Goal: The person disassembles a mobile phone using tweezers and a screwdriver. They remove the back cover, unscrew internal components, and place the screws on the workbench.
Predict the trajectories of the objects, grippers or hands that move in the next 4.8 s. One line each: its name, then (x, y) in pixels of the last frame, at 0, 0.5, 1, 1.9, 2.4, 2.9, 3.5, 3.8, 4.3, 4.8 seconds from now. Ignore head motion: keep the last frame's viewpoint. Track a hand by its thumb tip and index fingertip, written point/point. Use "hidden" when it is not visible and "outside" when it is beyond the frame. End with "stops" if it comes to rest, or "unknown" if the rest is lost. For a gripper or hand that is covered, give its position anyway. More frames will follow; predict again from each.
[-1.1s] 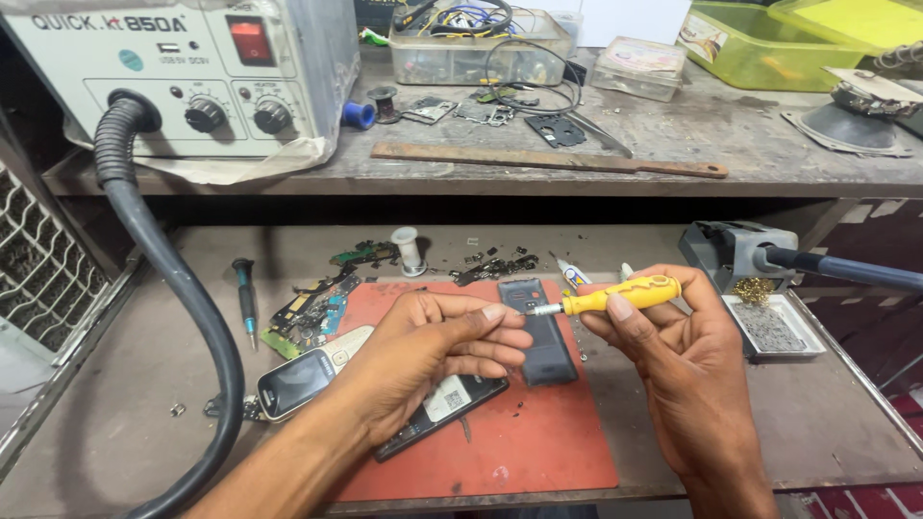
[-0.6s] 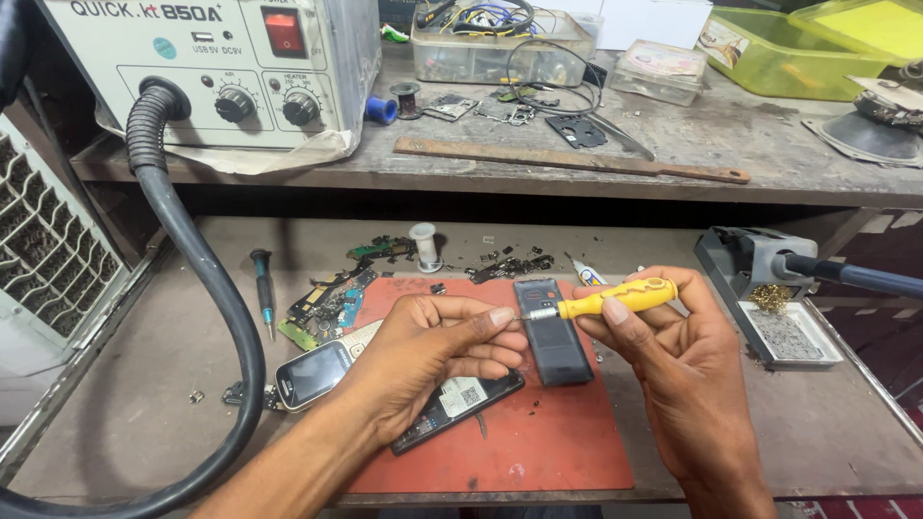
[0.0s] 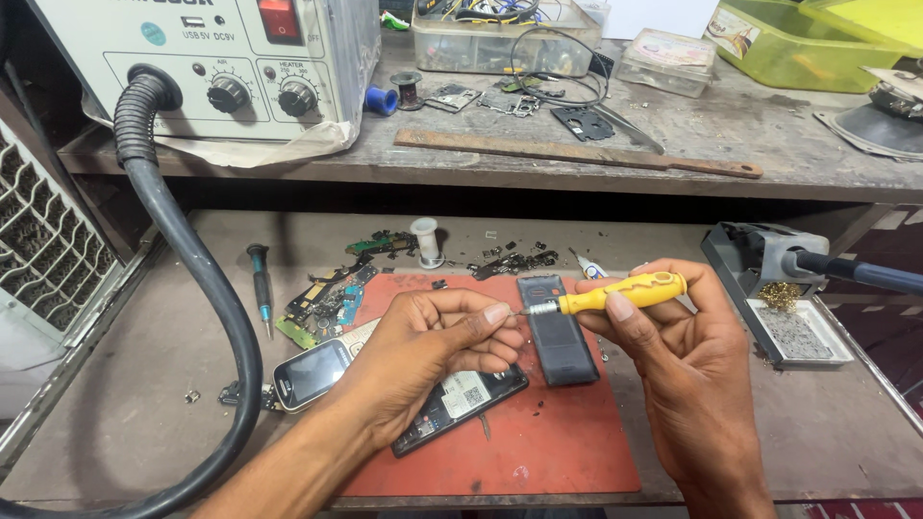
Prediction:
yellow-handled screwdriver: (609, 297) (604, 297) (605, 298) (575, 296) (560, 301) (545, 303) (531, 303) (524, 294) stops
left hand: (498, 310)/(514, 322) (498, 315)/(511, 324) (493, 315)/(511, 330) (505, 413)/(498, 353) (504, 416)/(496, 349) (506, 416)/(494, 354) (502, 413)/(494, 345) stops
right hand: (618, 300)/(631, 272) (608, 302)/(627, 271) (599, 306)/(620, 264) (563, 311)/(581, 258) (548, 316)/(563, 266) (529, 324)/(559, 244) (517, 297)/(529, 247) (522, 299)/(522, 231) (520, 304)/(514, 231) (517, 306)/(503, 241)

